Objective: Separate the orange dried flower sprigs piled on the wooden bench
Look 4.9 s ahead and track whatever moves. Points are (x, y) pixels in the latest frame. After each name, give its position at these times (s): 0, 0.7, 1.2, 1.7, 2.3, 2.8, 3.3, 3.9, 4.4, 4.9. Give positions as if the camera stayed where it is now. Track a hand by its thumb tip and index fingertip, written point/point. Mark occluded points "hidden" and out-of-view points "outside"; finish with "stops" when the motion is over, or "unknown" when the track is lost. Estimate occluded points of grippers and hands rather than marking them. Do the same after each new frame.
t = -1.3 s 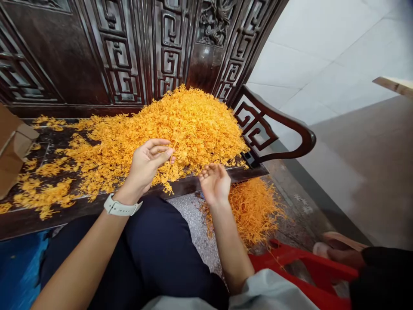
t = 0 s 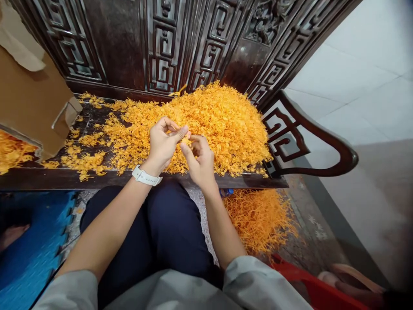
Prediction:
orange flower sprig with long thin stem: (179, 127) (158, 115) (135, 104) (164, 112) (146, 110) (165, 127) (153, 113) (234, 170) (324, 216) hidden
left hand: (190, 127)/(175, 130) (171, 116)/(158, 119) (153, 115)/(140, 114) (178, 119)/(163, 125) (166, 113)/(152, 120) (178, 124)/(166, 128) (171, 119)/(152, 120) (237, 194)/(229, 185) (220, 203)/(232, 182) unknown
right hand: (186, 146)/(187, 142) (203, 141)/(198, 139) (160, 251)/(155, 269) (176, 155)/(172, 161) (209, 150)/(194, 150) (165, 193)/(157, 197) (233, 161)/(215, 155) (250, 182)/(250, 171) (294, 210)/(288, 209) (236, 215)/(231, 215)

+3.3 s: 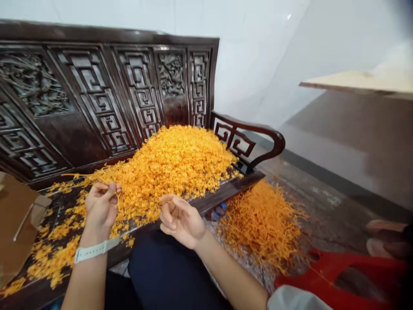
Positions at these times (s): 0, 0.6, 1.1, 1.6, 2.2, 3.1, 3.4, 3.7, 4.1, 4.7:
orange flower sprig with long thin stem: (103, 183) (184, 197) (286, 193) hidden hidden hidden hidden hidden hidden hidden
bushy orange flower sprig: hidden hidden hidden hidden hidden hidden hidden (107, 178) (120, 158) (123, 143)
left hand: (120, 180)/(106, 187) (193, 218)/(185, 212) (180, 235)/(187, 208) unknown
right hand: (173, 193)/(160, 194) (204, 199)/(203, 188) (264, 200)/(261, 201) (230, 232)/(226, 234) (159, 229)/(158, 230) (135, 179)/(138, 165) (109, 194)/(114, 190) (97, 163)/(109, 165) (114, 152)/(125, 154) (143, 184)/(151, 185)

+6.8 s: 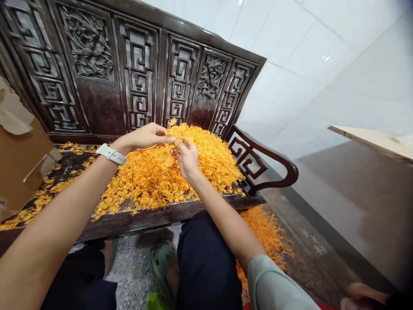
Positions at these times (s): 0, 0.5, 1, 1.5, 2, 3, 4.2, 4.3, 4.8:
bushy orange flower sprig: (172, 133) (153, 133) (111, 120) (167, 134) (157, 130) (142, 114) (155, 115) (171, 120) (174, 135)
left hand: (176, 140)/(167, 144) (154, 119)/(148, 127) (108, 97)/(117, 114) (173, 135)/(168, 140) (156, 128)/(155, 133) (147, 110)/(149, 118) (157, 110)/(158, 123) (172, 124)/(166, 133) (178, 151)/(173, 146)
right hand: (175, 140)/(180, 139) (156, 152)/(165, 158) (158, 166)/(150, 169) (161, 145)/(163, 149) (150, 160)/(155, 162) (147, 161)/(158, 176) (153, 164)/(158, 165) (163, 156)/(169, 159) (166, 152)/(170, 156)

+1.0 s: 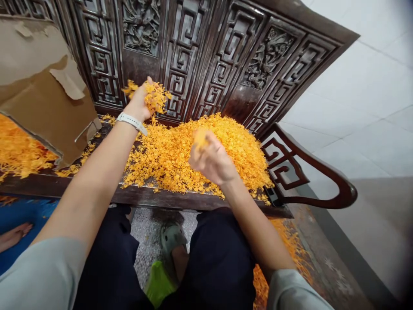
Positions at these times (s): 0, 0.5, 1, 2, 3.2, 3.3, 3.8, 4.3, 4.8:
bushy orange flower sprig: (151, 95) (207, 119) (194, 113) (187, 91) (197, 95) (215, 102) (212, 121) (200, 108) (186, 93)
left hand: (153, 69)/(158, 89) (212, 121)/(206, 125) (194, 110)/(192, 116) (188, 88)/(189, 97) (201, 90)/(198, 105) (214, 108)/(204, 117) (213, 140)/(208, 133) unknown
right hand: (202, 150)/(188, 152) (199, 129)/(198, 134) (185, 142)/(189, 146) (186, 142)/(192, 160) (190, 147)/(191, 150) (199, 142)/(202, 146) (200, 138)/(202, 143) (165, 162)/(177, 170) (212, 128)/(217, 129)

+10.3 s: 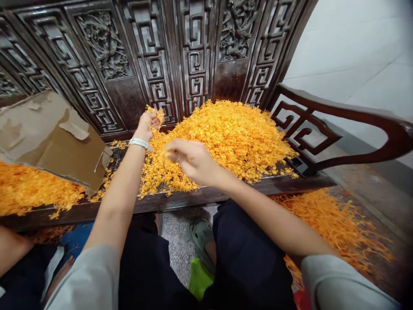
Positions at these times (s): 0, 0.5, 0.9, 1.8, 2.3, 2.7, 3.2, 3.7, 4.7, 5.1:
bushy orange flower sprig: (155, 117) (176, 127) (180, 129) (185, 117) (152, 115) (182, 119) (160, 110) (181, 109) (173, 108) (162, 107)
left hand: (162, 104)/(154, 114) (186, 128)/(184, 132) (184, 132)/(178, 134) (184, 110)/(186, 113) (151, 102)/(154, 109) (180, 108)/(180, 111) (159, 103)/(161, 109) (179, 105)/(183, 107) (167, 101)/(168, 101) unknown
right hand: (175, 153)/(167, 155) (194, 124)/(194, 119) (180, 144)/(182, 150) (187, 129)/(189, 135) (189, 130)/(190, 131) (184, 129)/(188, 132) (186, 128)/(190, 123) (176, 139)/(182, 141) (169, 144)/(179, 151) (183, 139)/(194, 117)

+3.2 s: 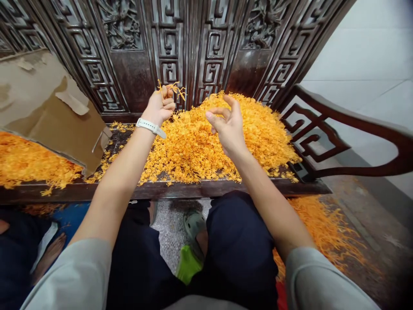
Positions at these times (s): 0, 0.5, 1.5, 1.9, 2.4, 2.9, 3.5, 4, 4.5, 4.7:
bushy orange flower sprig: (171, 91) (196, 93) (187, 90) (175, 88) (160, 85) (167, 87) (181, 84) (166, 71) (196, 105) (197, 113)
left hand: (170, 83)/(173, 90) (195, 87)/(199, 91) (181, 81)/(183, 81) unknown
right hand: (203, 114)/(206, 110) (190, 126)/(193, 129) (182, 129)/(191, 140) (195, 127)/(209, 104) (168, 155)/(176, 168) (201, 111)/(200, 108) (189, 124)/(187, 111) (202, 119)/(216, 96) (219, 100)/(209, 106) (238, 92)/(216, 100)

